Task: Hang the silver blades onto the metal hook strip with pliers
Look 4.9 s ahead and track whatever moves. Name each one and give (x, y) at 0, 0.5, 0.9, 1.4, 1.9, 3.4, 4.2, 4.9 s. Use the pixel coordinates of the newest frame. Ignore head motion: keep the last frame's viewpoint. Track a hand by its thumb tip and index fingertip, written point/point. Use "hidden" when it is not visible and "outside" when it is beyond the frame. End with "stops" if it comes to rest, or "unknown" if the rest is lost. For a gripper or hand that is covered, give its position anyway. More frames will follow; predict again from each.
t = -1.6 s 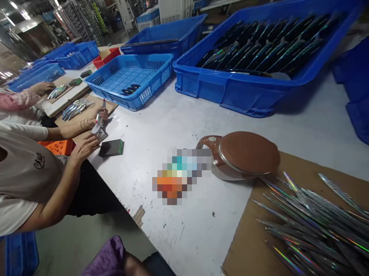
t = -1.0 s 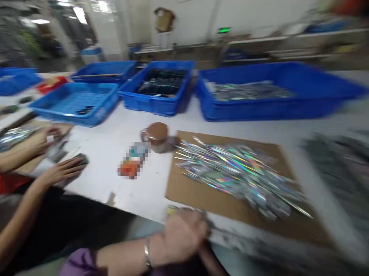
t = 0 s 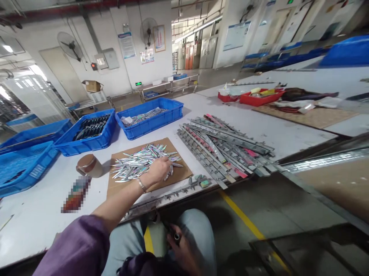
metal T-handle tool: (172, 232) (193, 231) (196, 211) (187, 205) (195, 213) (190, 211) (197, 219) (188, 215)
silver blade: hidden hidden hidden (165, 169) (176, 178) (186, 181) (182, 186) (182, 186)
silver blade: hidden hidden hidden hidden hidden hidden (167, 174) (155, 174)
left hand: (169, 168)/(169, 168) (173, 160)/(179, 157) (153, 167)/(156, 168) (169, 173)/(168, 177) (180, 182)/(181, 185) (186, 188)/(184, 192) (166, 181)/(170, 179) (157, 178)/(157, 174)
right hand: (168, 234)/(168, 225) (189, 229)/(188, 221) (191, 207)/(191, 201) (188, 210)/(184, 198) (190, 211)/(192, 204) (193, 211)/(188, 201) (200, 218)/(199, 217) (190, 213)/(189, 212)

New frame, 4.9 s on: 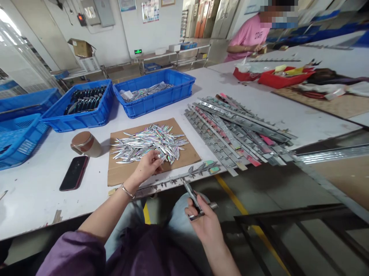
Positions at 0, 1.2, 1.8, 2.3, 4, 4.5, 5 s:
metal T-handle tool: (194, 199) (187, 197) (187, 195) (188, 195) hidden (183, 199) (178, 198)
silver blade: (160, 156) (174, 168) (183, 169) (183, 170) stops
silver blade: hidden hidden hidden hidden hidden (157, 159) (165, 169)
left hand: (162, 160)/(161, 157) (178, 171)/(178, 173) (183, 174)/(181, 177) (183, 175)/(182, 177) (156, 159)/(159, 157) (163, 162)/(161, 166) (169, 172)/(168, 176)
right hand: (197, 196)/(194, 195) (183, 198)/(184, 189) (192, 193)/(184, 190) (192, 192)/(186, 194) unknown

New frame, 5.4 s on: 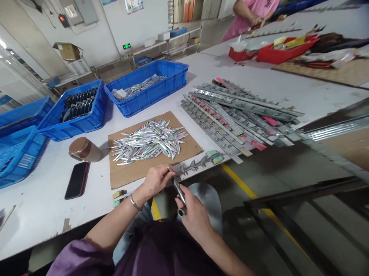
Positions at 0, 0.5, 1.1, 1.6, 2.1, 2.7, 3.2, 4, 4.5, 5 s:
metal T-handle tool: (180, 195) (182, 194) (181, 193) (183, 191) (181, 189) (186, 193) (188, 203) (175, 197) (169, 197) (173, 200)
silver blade: hidden hidden hidden hidden hidden hidden hidden (138, 163) (156, 169) (157, 172)
left hand: (175, 172)/(174, 175) (173, 171)/(172, 174) (176, 173)/(175, 175) (176, 174)/(175, 177) (177, 176)/(175, 178) (172, 178)/(175, 175) (129, 162)/(132, 163) (146, 168)/(145, 167) (161, 174)/(160, 174) (163, 175)/(163, 176)
right hand: (178, 198)/(176, 188) (186, 192)/(181, 192) (187, 189)/(173, 193) (188, 188)/(179, 193) (188, 199)/(179, 189) (188, 192)/(184, 188) (185, 204)/(184, 197) (181, 195)/(180, 202) (170, 200)/(167, 189) (170, 201)/(171, 191)

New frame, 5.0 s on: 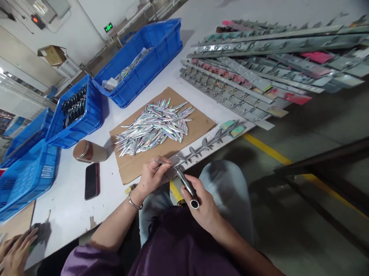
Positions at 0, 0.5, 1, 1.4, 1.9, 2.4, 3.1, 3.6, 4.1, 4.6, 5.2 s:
metal hook strip with green ends: (182, 161) (182, 158) (183, 162) (184, 161) (185, 160) (186, 160) (191, 154) (191, 154) (190, 152) (183, 161) (178, 167)
silver blade: (163, 162) (171, 161) (172, 164) (171, 164) (174, 166) (167, 159) (176, 154) (167, 152) (171, 154) (171, 164) (168, 168)
left hand: (169, 165)/(171, 165) (174, 166)/(175, 167) (176, 165)/(175, 167) (173, 165)/(173, 165) (177, 167)/(176, 168) (169, 163)/(171, 164) (176, 166)/(176, 166) (170, 161)/(171, 164) (174, 166)/(175, 165) stops
right hand: (184, 189)/(183, 178) (192, 177)/(180, 182) (183, 188)/(179, 178) (190, 184)/(186, 183) (185, 187)/(182, 175) (182, 187)/(181, 175) (183, 188)/(180, 177) (185, 185)/(186, 173) (184, 187)/(187, 174) (189, 180)/(182, 181) (192, 178)/(182, 183)

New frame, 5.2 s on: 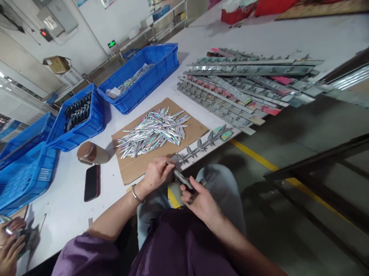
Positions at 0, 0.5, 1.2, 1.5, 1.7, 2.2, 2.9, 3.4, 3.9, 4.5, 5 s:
metal T-handle tool: (184, 181) (185, 179) (187, 178) (187, 182) (187, 179) (183, 177) (178, 189) (174, 190) stops
metal hook strip with green ends: (179, 163) (178, 164) (174, 166) (171, 171) (171, 171) (171, 171) (171, 171) (168, 168) (172, 166) stops
silver blade: hidden hidden hidden hidden hidden hidden (141, 166) (151, 166) (155, 167) (162, 168) (160, 168)
left hand: (174, 165)/(174, 166) (174, 167)/(174, 162) (176, 167)/(180, 161) (156, 157)/(164, 151) (147, 140)/(148, 141) (145, 137)/(147, 134) (151, 163)/(154, 156) (156, 167)/(158, 168) (160, 169)/(161, 170) (165, 170)/(164, 172) (163, 170)/(163, 172)
right hand: (190, 176)/(181, 182) (190, 175)/(180, 179) (185, 182)/(183, 175) (186, 182)/(184, 177) (186, 181)/(184, 176) (182, 178)/(180, 174) (181, 187)/(180, 185) (177, 187)/(174, 188) (175, 190)/(173, 185) (173, 186)/(169, 187) (173, 188)/(170, 181)

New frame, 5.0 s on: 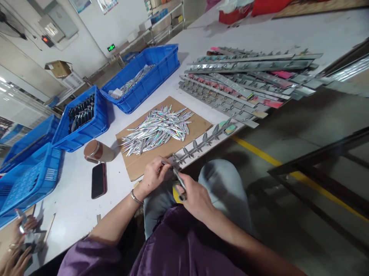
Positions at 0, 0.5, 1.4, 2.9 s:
left hand: (169, 165)/(169, 167) (170, 166)/(170, 166) (152, 134)/(150, 137) (156, 168)/(157, 168)
right hand: (180, 182)/(176, 176) (188, 185)/(177, 177) (180, 179)/(179, 176) (180, 187)/(181, 188)

